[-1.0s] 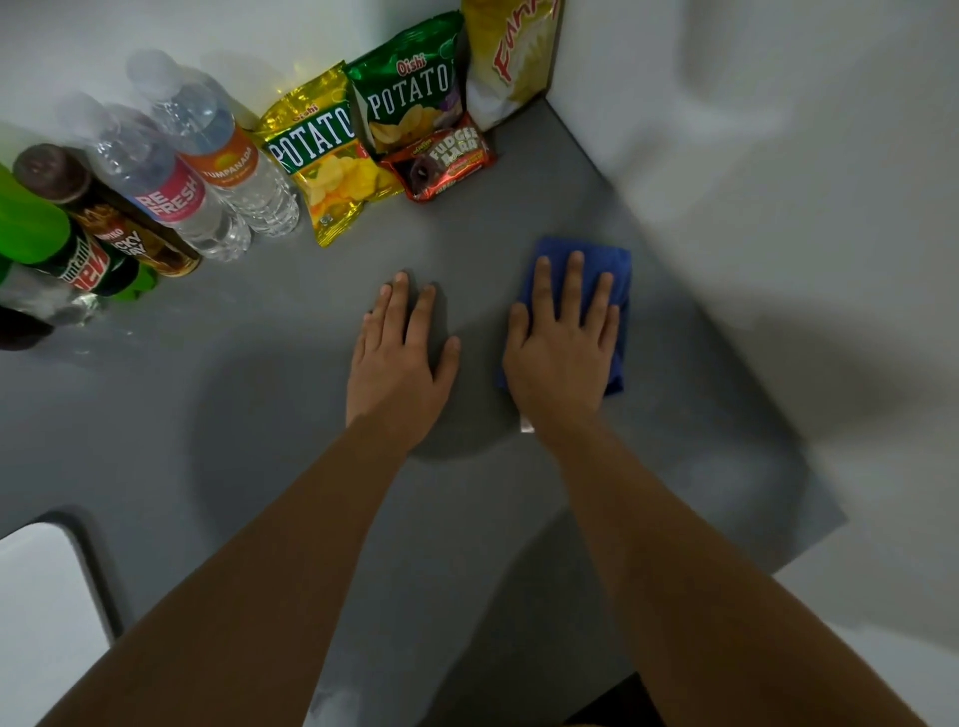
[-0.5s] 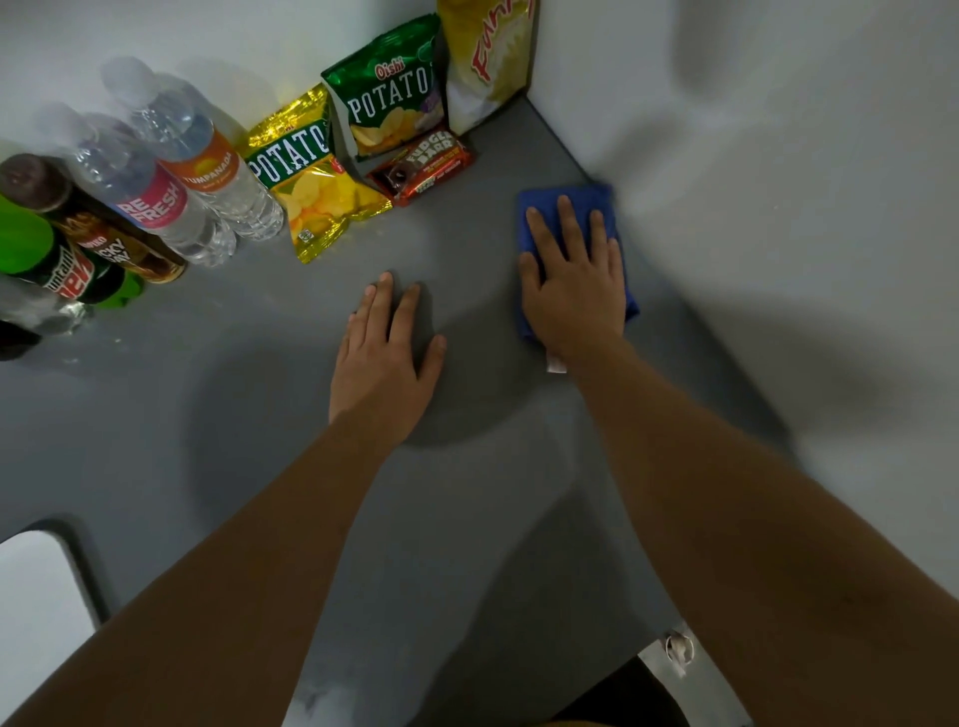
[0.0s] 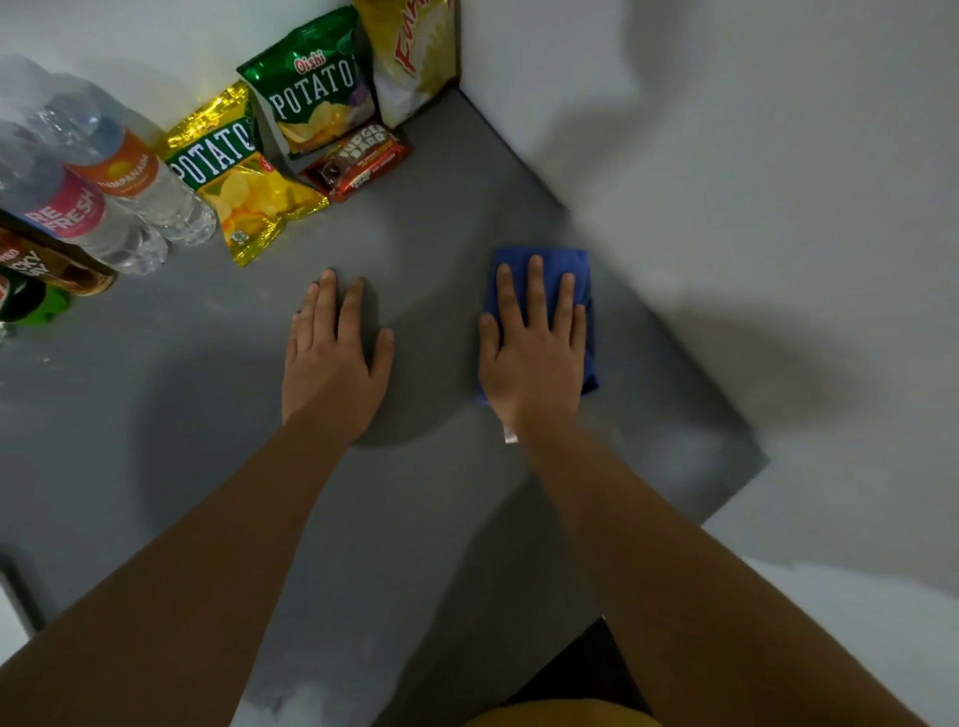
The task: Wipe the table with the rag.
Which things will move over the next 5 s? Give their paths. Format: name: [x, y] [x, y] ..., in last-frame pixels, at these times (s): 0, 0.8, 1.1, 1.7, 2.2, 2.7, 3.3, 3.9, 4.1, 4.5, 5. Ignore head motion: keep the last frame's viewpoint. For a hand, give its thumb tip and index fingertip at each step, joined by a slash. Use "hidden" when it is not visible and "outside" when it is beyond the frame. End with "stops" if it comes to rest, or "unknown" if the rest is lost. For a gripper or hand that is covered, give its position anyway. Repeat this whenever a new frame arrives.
blue rag: [541, 319] [564, 403] [560, 357] [617, 413] [623, 383] [660, 456] [705, 442] [717, 464] [703, 473] [645, 491] [612, 495]
left hand: [380, 330]/[347, 283] [384, 328]/[350, 281] [389, 331]/[355, 283] [439, 380]/[414, 329] [442, 398]/[414, 347] [455, 402]/[425, 354] [458, 402]/[428, 355] [458, 402]/[429, 353] [461, 401]/[430, 355] [459, 417]/[435, 378] [557, 431]/[546, 398]
right hand: [490, 314]/[516, 269] [516, 405]/[546, 354] [514, 358]/[526, 308] [564, 409]/[595, 361] [581, 390]/[589, 339] [608, 452]/[637, 397] [670, 442]/[677, 391] [685, 465]/[701, 418] [670, 475]/[685, 426] [602, 495]/[608, 441] [617, 484]/[627, 440]

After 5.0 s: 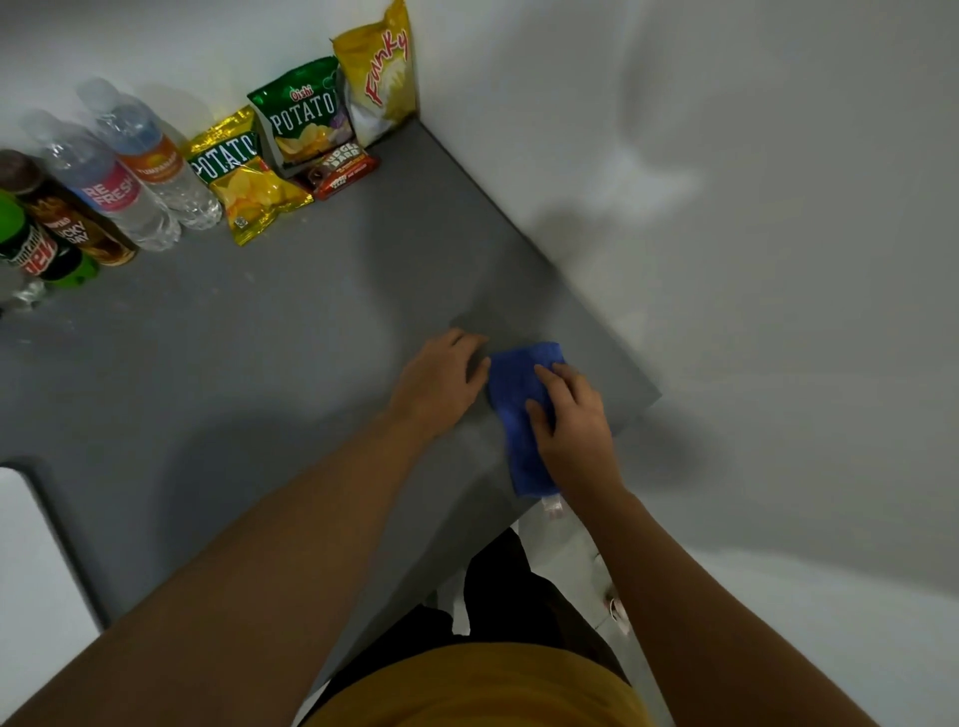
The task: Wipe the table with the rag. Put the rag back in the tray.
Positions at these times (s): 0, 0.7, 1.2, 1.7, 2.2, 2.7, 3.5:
blue rag: [532, 415] [520, 406] [457, 381] [344, 452] [165, 643] outside outside
left hand: [485, 361]/[479, 341] [483, 359]/[476, 363] [407, 362]/[420, 351] [287, 453]/[305, 434] [54, 667]/[79, 621] outside outside
right hand: [535, 405]/[543, 373] [516, 389]/[532, 375] [486, 379]/[495, 364] [372, 429]/[382, 407] [211, 591]/[233, 555] outside/[122, 698] outside/[104, 696]

